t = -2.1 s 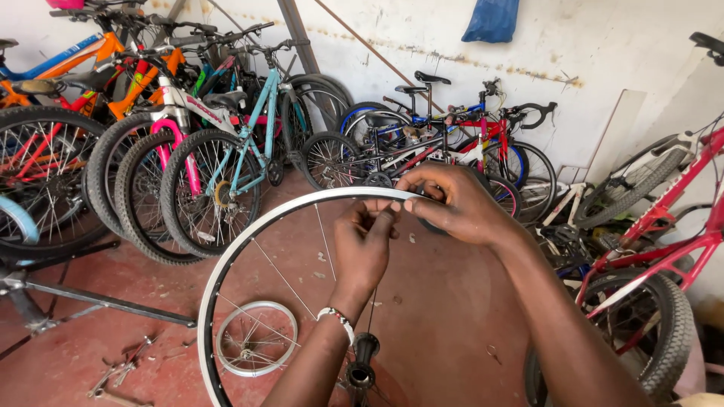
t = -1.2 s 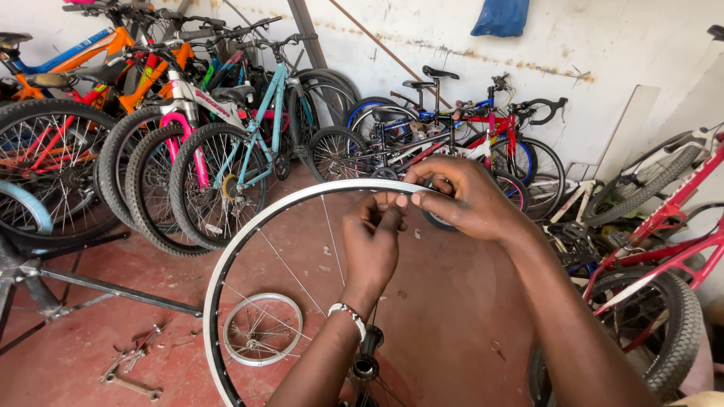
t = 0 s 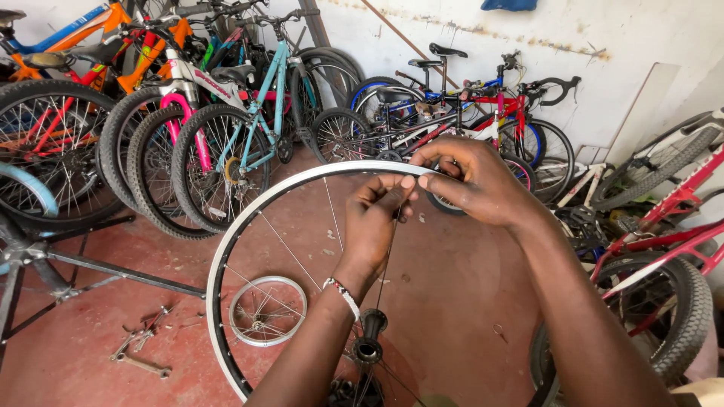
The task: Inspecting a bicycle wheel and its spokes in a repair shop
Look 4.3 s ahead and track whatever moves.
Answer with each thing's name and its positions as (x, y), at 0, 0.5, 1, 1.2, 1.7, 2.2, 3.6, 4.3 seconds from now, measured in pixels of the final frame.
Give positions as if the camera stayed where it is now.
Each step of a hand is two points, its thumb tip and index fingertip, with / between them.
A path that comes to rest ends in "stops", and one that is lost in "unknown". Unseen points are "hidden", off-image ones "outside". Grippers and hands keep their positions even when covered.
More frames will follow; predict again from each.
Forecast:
left hand: (410, 181)/(411, 182) (401, 269)/(397, 271) (389, 288)/(384, 281) (389, 308)/(379, 299) (377, 309)/(376, 300) (377, 323)/(381, 255) (380, 312)/(381, 326) (354, 324)/(366, 330)
right hand: (428, 182)/(417, 169) (426, 177)/(420, 167) (410, 304)/(405, 308) (386, 346)/(377, 325) (380, 350)/(379, 347) (399, 330)/(392, 321) (474, 243)/(456, 234) (413, 159)/(388, 171)

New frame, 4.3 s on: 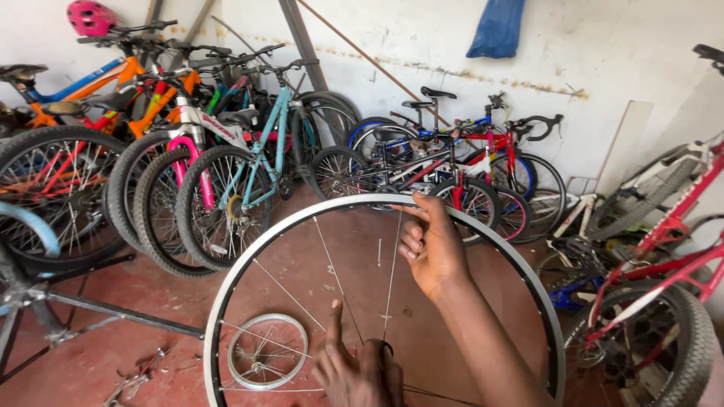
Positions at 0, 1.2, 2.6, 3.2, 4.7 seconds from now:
left hand: (366, 352)/(378, 358) (378, 201)/(393, 205) (377, 193)/(385, 205) (378, 194)/(389, 204) (380, 196)/(392, 204)
right hand: (417, 195)/(394, 205) (417, 191)/(395, 205) (446, 182)/(434, 198) (417, 156)/(404, 150) (404, 187)/(389, 186)

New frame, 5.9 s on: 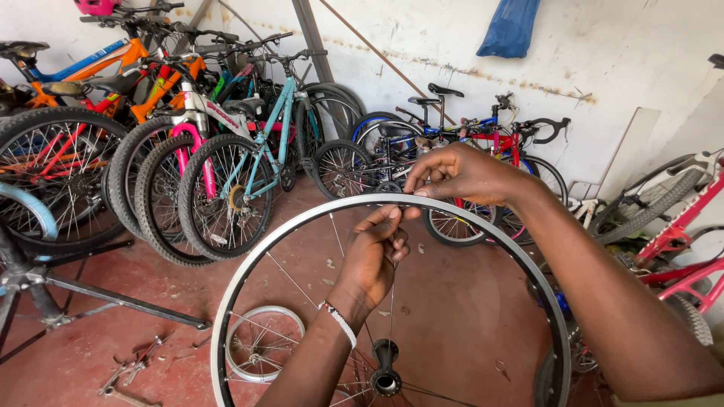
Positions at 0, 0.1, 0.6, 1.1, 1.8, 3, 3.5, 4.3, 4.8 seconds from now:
left hand: (399, 212)/(408, 205) (399, 214)/(410, 204) (401, 211)/(410, 206) (401, 210)/(407, 207) (401, 210)/(409, 206) (386, 186)/(405, 204) (389, 188)/(405, 204) stops
right hand: (422, 195)/(404, 189) (423, 195)/(406, 190) (423, 195)/(408, 190) (415, 190)/(395, 188) (414, 188)/(398, 188) (412, 176)/(403, 181) (440, 193)/(431, 182) (432, 170)/(423, 165) (417, 184)/(405, 178)

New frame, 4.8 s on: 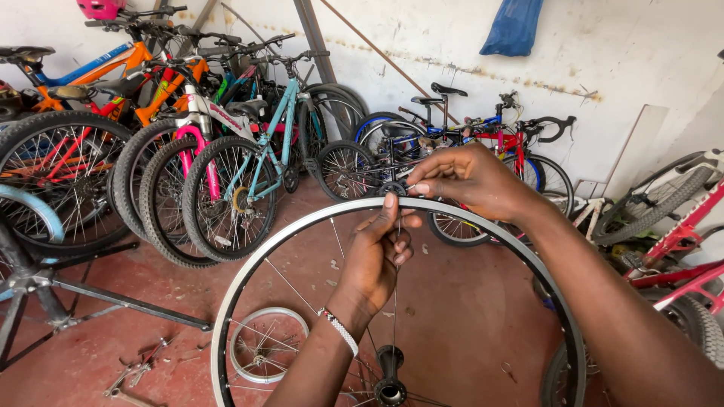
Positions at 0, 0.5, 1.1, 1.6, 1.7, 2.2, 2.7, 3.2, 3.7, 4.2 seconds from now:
left hand: (394, 194)/(413, 209) (396, 197)/(416, 210) (395, 198)/(417, 211) (395, 196)/(418, 210) (394, 197)/(418, 209) (394, 198)/(419, 210) (391, 204)/(415, 211) (403, 223)/(412, 212) (410, 227)/(418, 214) (409, 224)/(418, 212)
right hand: (420, 188)/(408, 182) (425, 197)/(410, 197) (430, 196)/(414, 197) (428, 196)/(410, 193) (426, 197)/(409, 196) (430, 198)/(412, 191) (436, 195)/(413, 193) (417, 215)/(413, 196) (423, 213)/(417, 198) (422, 212)/(417, 196)

